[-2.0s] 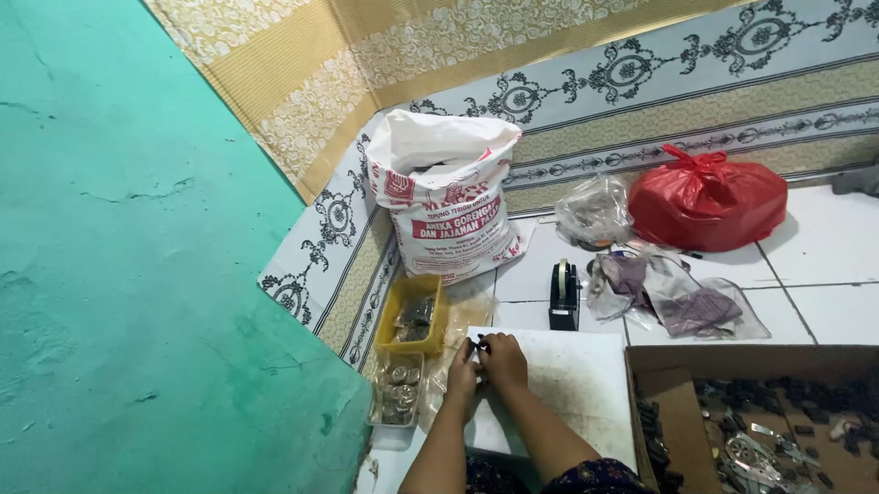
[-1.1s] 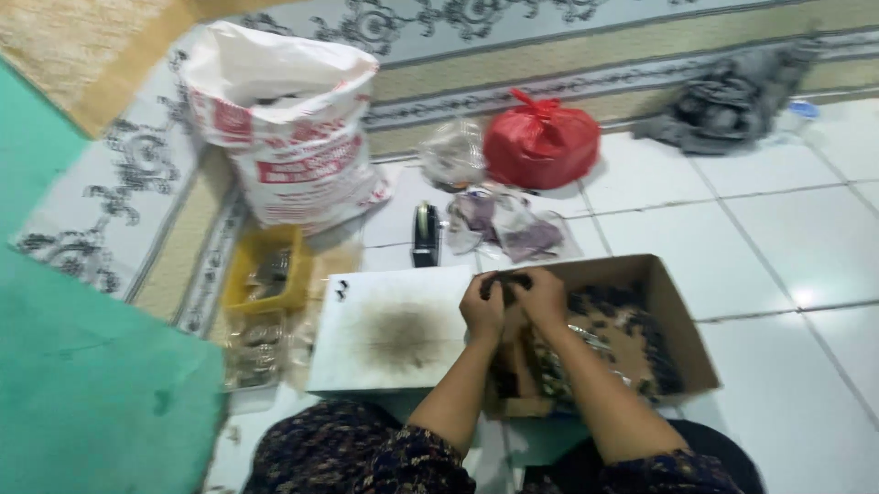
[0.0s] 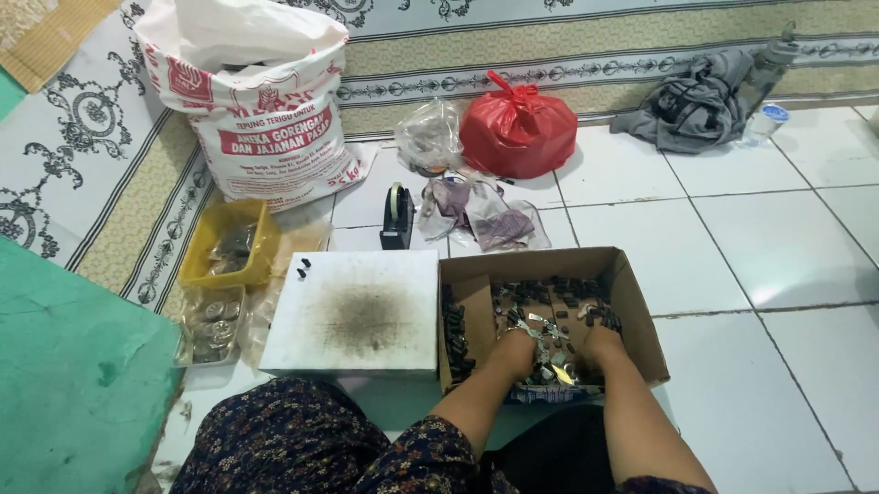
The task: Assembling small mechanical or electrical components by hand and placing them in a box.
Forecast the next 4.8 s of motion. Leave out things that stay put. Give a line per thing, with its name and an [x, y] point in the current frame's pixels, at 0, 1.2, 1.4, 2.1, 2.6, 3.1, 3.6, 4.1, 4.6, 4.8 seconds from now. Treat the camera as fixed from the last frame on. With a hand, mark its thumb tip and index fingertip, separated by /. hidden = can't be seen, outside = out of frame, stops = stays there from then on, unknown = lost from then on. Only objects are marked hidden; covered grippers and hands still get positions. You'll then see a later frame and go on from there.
small black plastic component: hidden [549, 323] [538, 322] [520, 320] [515, 287] [512, 277] [519, 283] [527, 288] [527, 286] [518, 285]
left hand: [525, 360]/[526, 358] [551, 335]/[547, 330] [547, 337]/[536, 325] [523, 332]/[517, 322] [515, 297]/[506, 285] [514, 294]/[504, 274] [520, 293]/[513, 268] [531, 304]/[523, 284] [535, 303]/[525, 283] [525, 304]/[519, 283]
right hand: [581, 350]/[587, 351] [547, 327]/[553, 323] [539, 326]/[545, 324] [525, 322]/[528, 323] [513, 284]/[516, 281] [510, 283]/[514, 274] [516, 283]/[526, 278] [531, 289]/[538, 286] [529, 283]/[535, 277] [519, 285]/[525, 280]

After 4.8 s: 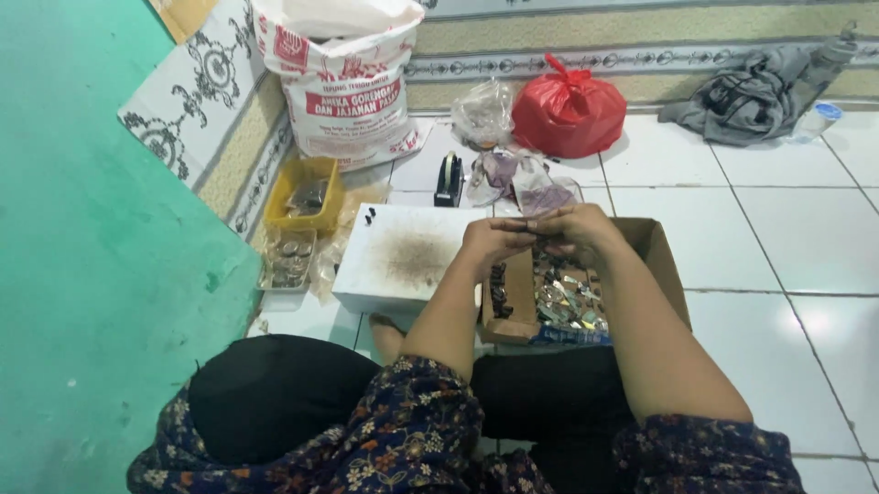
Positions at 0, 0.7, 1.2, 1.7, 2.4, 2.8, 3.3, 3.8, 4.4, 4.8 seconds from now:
small black plastic component: [530, 228] [537, 252] [525, 249] [501, 233] [364, 222] [343, 237] [356, 238] [361, 242] [369, 239] [369, 239]
left hand: [534, 243]/[531, 227] [537, 261]/[535, 249] [522, 257]/[520, 246] [498, 241]/[499, 229] [364, 228]/[362, 218] [339, 244]/[338, 232] [356, 245]/[351, 233] [358, 248]/[353, 234] [451, 193]/[449, 174] [604, 274]/[608, 270]
right hand: [530, 228]/[536, 225] [533, 249]/[538, 248] [523, 250]/[528, 251] [499, 233]/[506, 227] [362, 222]/[366, 218] [339, 235]/[346, 233] [357, 239]/[360, 233] [367, 245]/[368, 237] [515, 220]/[515, 209] [650, 284]/[653, 279]

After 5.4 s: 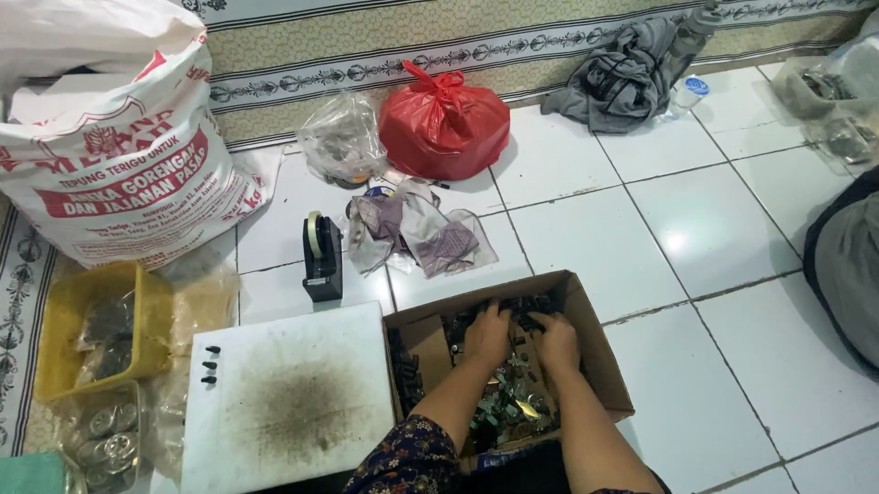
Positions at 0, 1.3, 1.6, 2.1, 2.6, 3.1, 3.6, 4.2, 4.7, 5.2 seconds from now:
small black plastic component: hidden hidden hidden hidden [472, 366] [469, 378] [476, 397] [478, 399] [476, 396] [453, 384]
left hand: [502, 331]/[506, 316] [486, 349]/[482, 342] [476, 357]/[468, 353] [477, 374]/[468, 368] [470, 383]/[463, 370] [466, 394]/[462, 378] [474, 409]/[470, 393] [478, 417]/[473, 401] [474, 413]/[470, 397] [450, 392]/[444, 376]
right hand: [537, 329]/[533, 315] [508, 352]/[507, 343] [507, 385]/[498, 380] [489, 395]/[490, 385] [479, 379]/[477, 366] [476, 402]/[473, 388] [480, 420]/[476, 404] [479, 419]/[479, 404] [475, 417]/[475, 404] [448, 401]/[452, 388]

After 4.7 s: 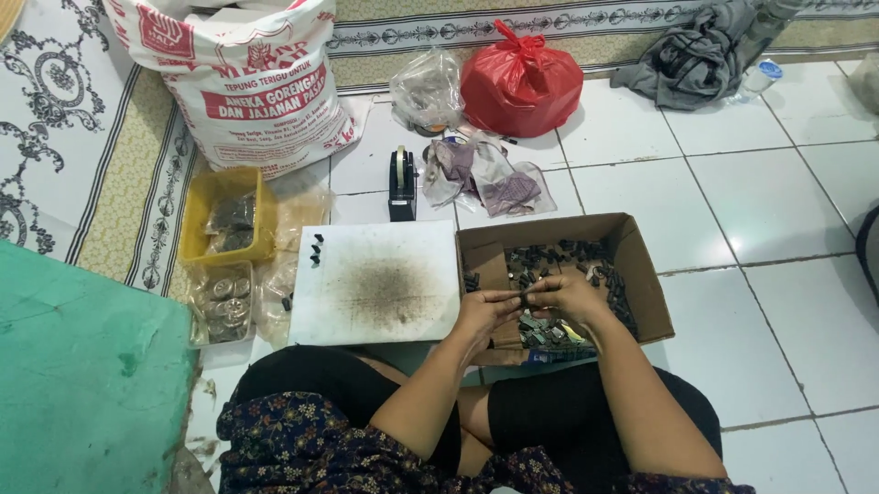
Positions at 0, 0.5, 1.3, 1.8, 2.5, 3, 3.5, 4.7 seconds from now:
small black plastic component: [525, 295] [507, 281] [315, 254] [314, 265] [322, 274] stops
left hand: [524, 302]/[520, 294] [505, 282]/[500, 275] [308, 256]/[307, 252] [294, 258]/[297, 254] [299, 267]/[298, 263] [446, 224]/[443, 212] [574, 271]/[573, 264] [557, 259]/[556, 248]
right hand: [525, 301]/[525, 294] [506, 283]/[508, 277] [307, 260]/[309, 248] [313, 267]/[312, 259] [326, 280]/[320, 267] [458, 241]/[455, 229] [614, 282]/[614, 271] [562, 261]/[561, 253]

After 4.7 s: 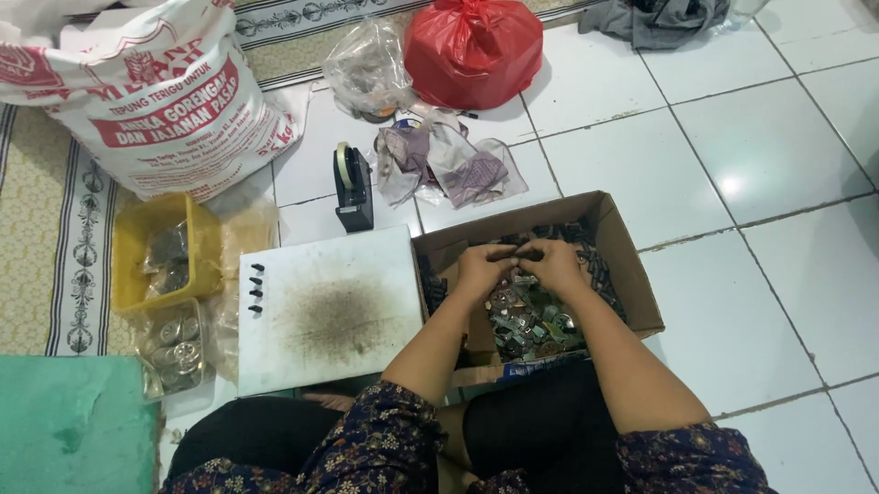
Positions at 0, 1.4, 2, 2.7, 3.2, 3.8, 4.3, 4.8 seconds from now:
small black plastic component: hidden hidden hidden hidden hidden [495, 268] [486, 295] [484, 302]
left hand: [512, 260]/[511, 246] [481, 288]/[477, 279] [477, 289]/[472, 280] [482, 294]/[476, 284] [484, 291]/[479, 282] [491, 294]/[488, 285] [487, 305]/[484, 294] [480, 312]/[477, 301]
right hand: [519, 259]/[519, 249] [521, 310]/[517, 302] [512, 284]/[512, 273] [498, 323]/[506, 312] [493, 275]/[495, 269] [499, 266]/[501, 258] [485, 303]/[486, 292] [486, 312]/[482, 302]

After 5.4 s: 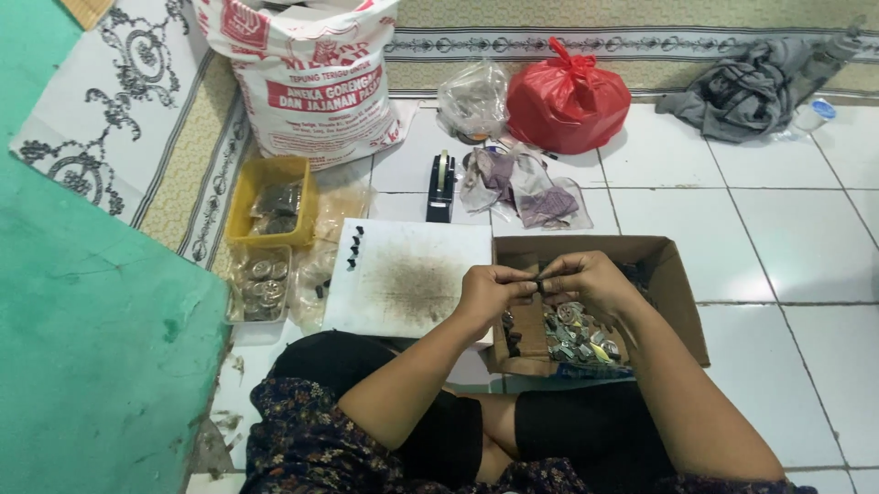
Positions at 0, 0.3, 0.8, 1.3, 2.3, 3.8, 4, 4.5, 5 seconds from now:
small black plastic component: [538, 283] [474, 261] [339, 250] [341, 261] hidden [351, 264] stops
left hand: [533, 287]/[530, 274] [470, 266]/[470, 253] [337, 253]/[339, 245] [339, 249]/[332, 259] [376, 241]/[374, 236] [578, 285]/[579, 283] [573, 280]/[574, 272] [581, 273]/[586, 261] [573, 287]/[574, 282]
right hand: [538, 287]/[541, 280] [474, 265]/[476, 254] [338, 254]/[343, 243] [337, 265]/[341, 261] [394, 266]/[394, 258] [608, 285]/[605, 274] [598, 287]/[591, 276] [598, 289]/[600, 284] [605, 283]/[605, 276]

